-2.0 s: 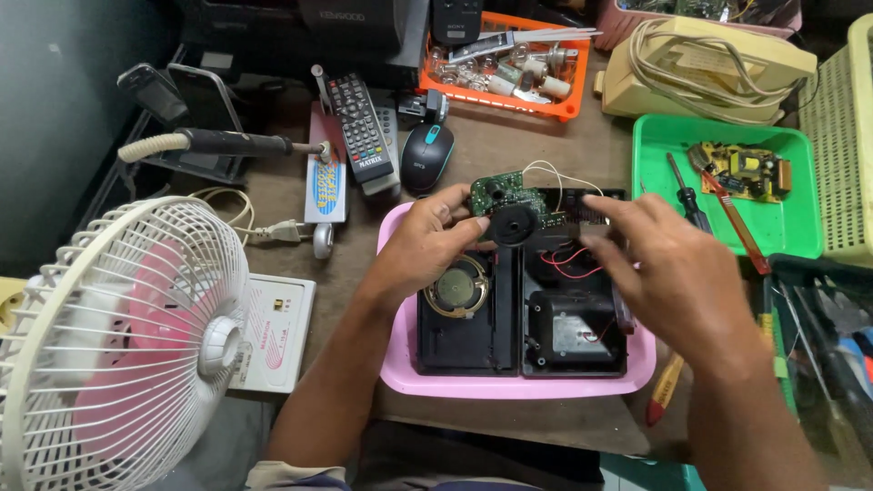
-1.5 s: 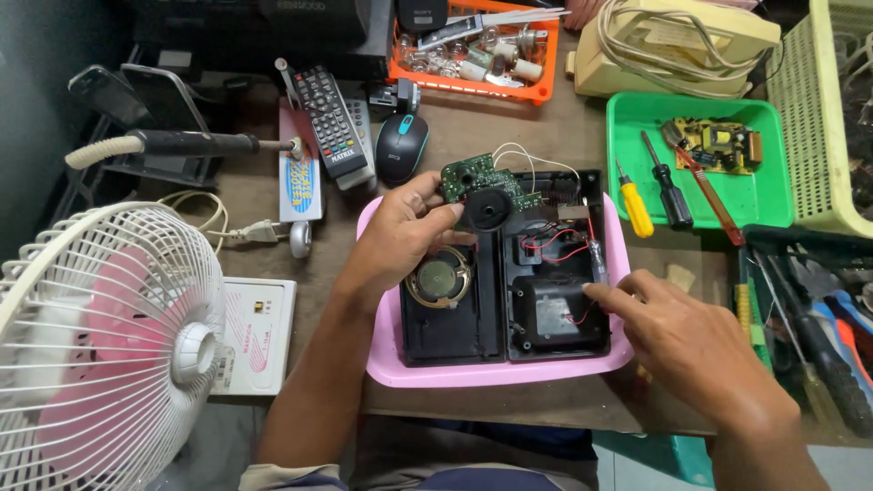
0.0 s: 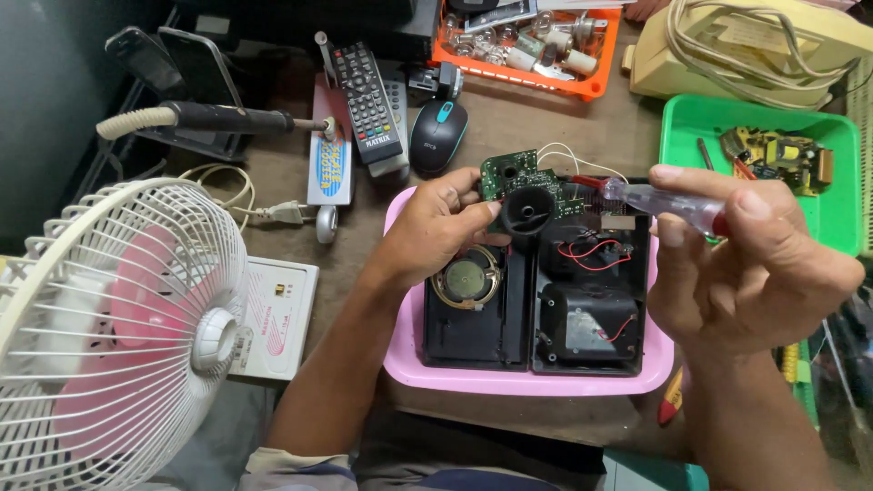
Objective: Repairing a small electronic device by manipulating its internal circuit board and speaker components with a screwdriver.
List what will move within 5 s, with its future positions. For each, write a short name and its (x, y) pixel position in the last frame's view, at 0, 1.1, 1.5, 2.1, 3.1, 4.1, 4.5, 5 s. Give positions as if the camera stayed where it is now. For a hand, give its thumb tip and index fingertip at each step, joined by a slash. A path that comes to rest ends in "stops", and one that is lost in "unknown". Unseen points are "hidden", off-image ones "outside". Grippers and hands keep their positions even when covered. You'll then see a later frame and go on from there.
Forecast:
clear-handled screwdriver with red shaft: (648, 199) (615, 197) (600, 204) (586, 216) (536, 246) (530, 248) stops
right hand: (679, 211)/(752, 216) (633, 224)/(691, 207) (614, 232)/(671, 216) (602, 243)/(605, 189) (549, 266)/(552, 243) (537, 268)/(552, 256) (528, 272)/(549, 268) (533, 267)/(551, 264)

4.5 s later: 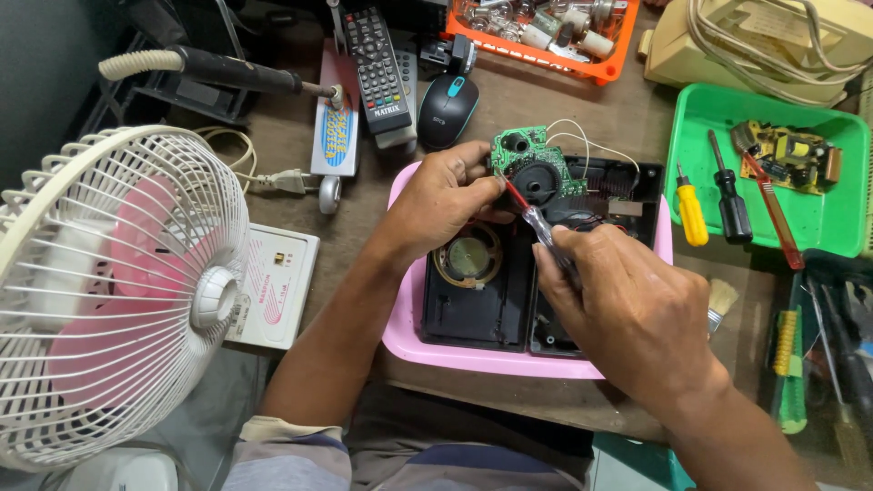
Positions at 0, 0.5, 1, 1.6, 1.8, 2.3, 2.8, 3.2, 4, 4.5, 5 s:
clear-handled screwdriver with red shaft: (540, 225) (543, 222) (544, 218) (545, 214) (544, 213) (545, 209) (594, 194) (583, 203) (606, 205) (622, 207) (633, 223)
right hand: (540, 246)/(562, 243) (545, 242)/(564, 239) (544, 238)/(566, 237) (543, 232)/(564, 231) (543, 231)/(563, 230) (543, 231)/(566, 227) (589, 224)/(628, 210) (579, 224)/(605, 219) (603, 220)/(625, 213) (623, 219)/(643, 219) (634, 232)/(660, 230)

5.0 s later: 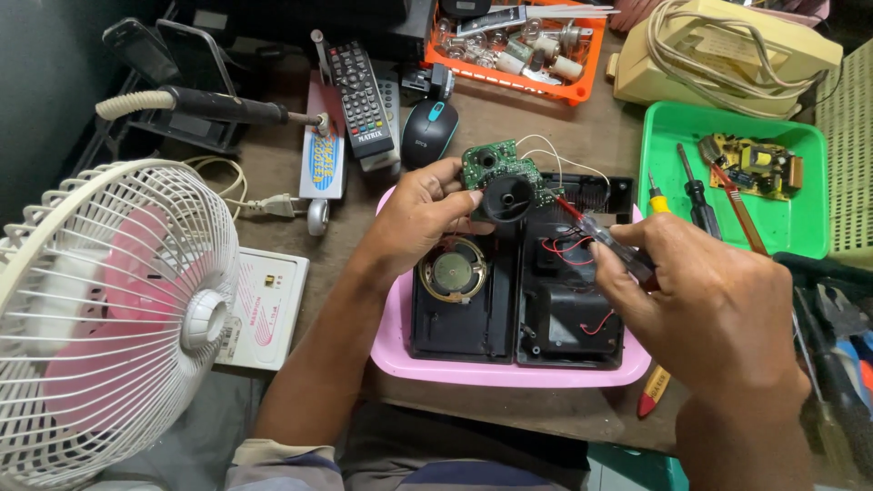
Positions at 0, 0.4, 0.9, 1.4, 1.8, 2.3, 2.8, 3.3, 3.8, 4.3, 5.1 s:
clear-handled screwdriver with red shaft: (600, 235) (649, 236) (641, 240) (599, 280) (600, 272) (589, 272) (588, 276) (575, 273) (573, 273) (585, 274) (601, 274)
right hand: (602, 243)/(626, 240) (649, 252)/(686, 249) (643, 262)/(674, 249) (598, 294)/(618, 282) (594, 290)/(619, 276) (587, 297)/(610, 277) (591, 304)/(607, 287) (571, 303)/(589, 282) (570, 302)/(588, 282) (585, 303)/(602, 285) (601, 300)/(617, 284)

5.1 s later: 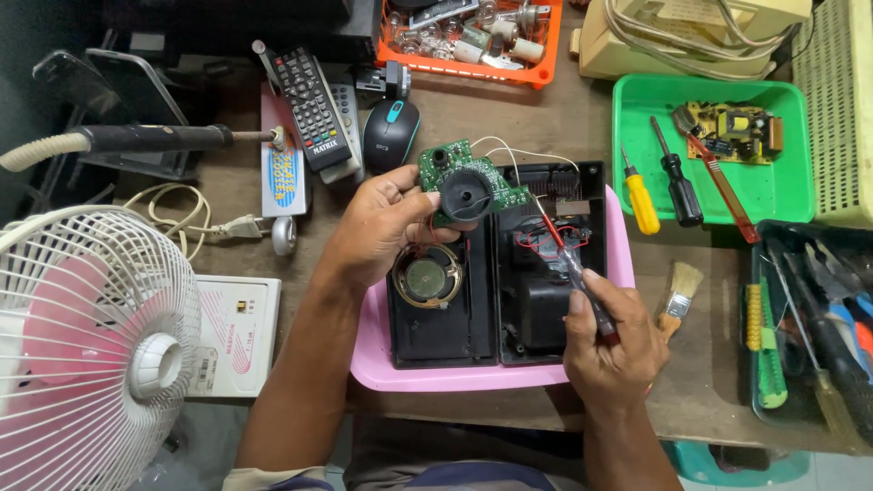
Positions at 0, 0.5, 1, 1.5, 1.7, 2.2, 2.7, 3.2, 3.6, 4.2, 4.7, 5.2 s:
clear-handled screwdriver with red shaft: (574, 269) (575, 270) (579, 270) (577, 273) (572, 274) (565, 275) (558, 272) (558, 270) stops
right hand: (576, 296)/(591, 278) (579, 297)/(594, 277) (583, 295)/(598, 275) (580, 302)/(601, 283) (577, 303)/(594, 283) (569, 302)/(585, 282) (563, 302)/(579, 281) (562, 300)/(578, 281) (558, 300)/(575, 279) (559, 300)/(574, 278) stops

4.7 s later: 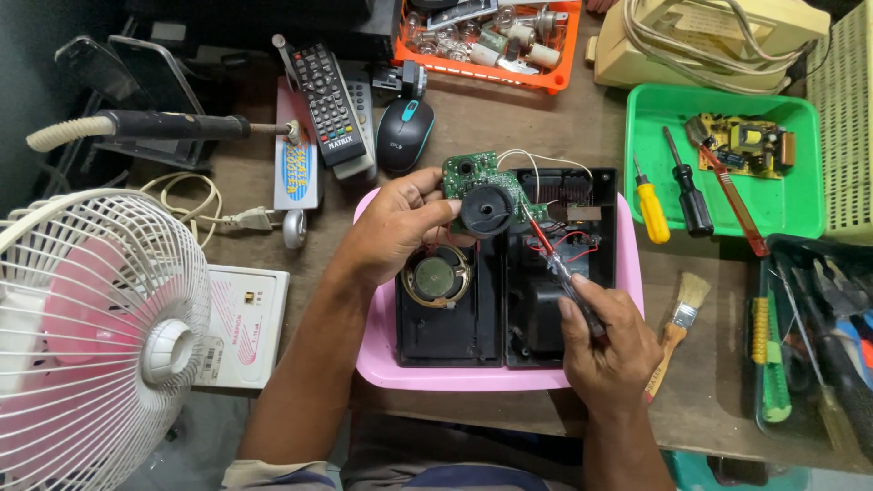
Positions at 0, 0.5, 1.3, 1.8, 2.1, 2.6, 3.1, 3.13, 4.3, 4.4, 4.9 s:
clear-handled screwdriver with red shaft: (562, 274) (562, 273) (560, 272) (558, 274) (563, 276) (612, 335) (713, 341) (716, 339) (591, 269) (573, 268) (498, 277)
right hand: (564, 305)/(579, 283) (563, 302)/(579, 280) (560, 303)/(577, 280) (560, 304)/(576, 281) (569, 307)/(583, 286) (630, 386)/(626, 334) (779, 392)/(746, 336) (786, 395)/(750, 337) (606, 325)/(601, 261) (589, 322)/(582, 271) (524, 347)/(509, 296)

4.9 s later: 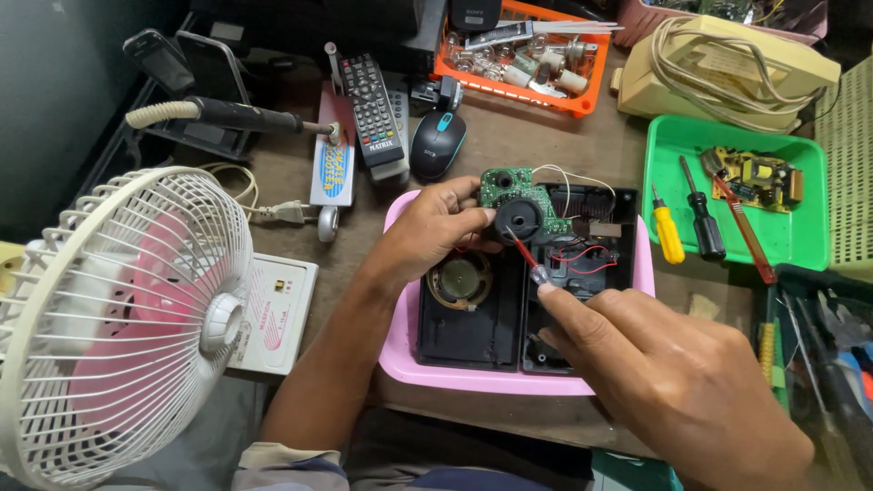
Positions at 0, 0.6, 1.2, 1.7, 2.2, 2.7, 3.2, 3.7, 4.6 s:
green circuit board with black dial: (518, 205) (538, 204) (549, 221) (552, 224) (549, 222) (548, 221) (542, 223) (540, 231) (543, 231)
clear-handled screwdriver with red shaft: (540, 276) (711, 238) (627, 295) (602, 312) (597, 320) stops
left hand: (497, 214)/(516, 195) (500, 225)/(526, 196) (505, 226)/(534, 214) (518, 229)/(555, 217) (507, 225)/(541, 200) (512, 226)/(535, 216) (509, 238)/(534, 194) (512, 244)/(539, 194) (518, 248)/(533, 203)
right hand: (560, 342)/(550, 293) (656, 219)/(665, 224) (570, 260)/(560, 285) (574, 244)/(561, 257) (571, 245)/(557, 256) (568, 248)/(556, 257) (566, 248)/(553, 258) (565, 253)/(552, 266) (565, 257)/(551, 268)

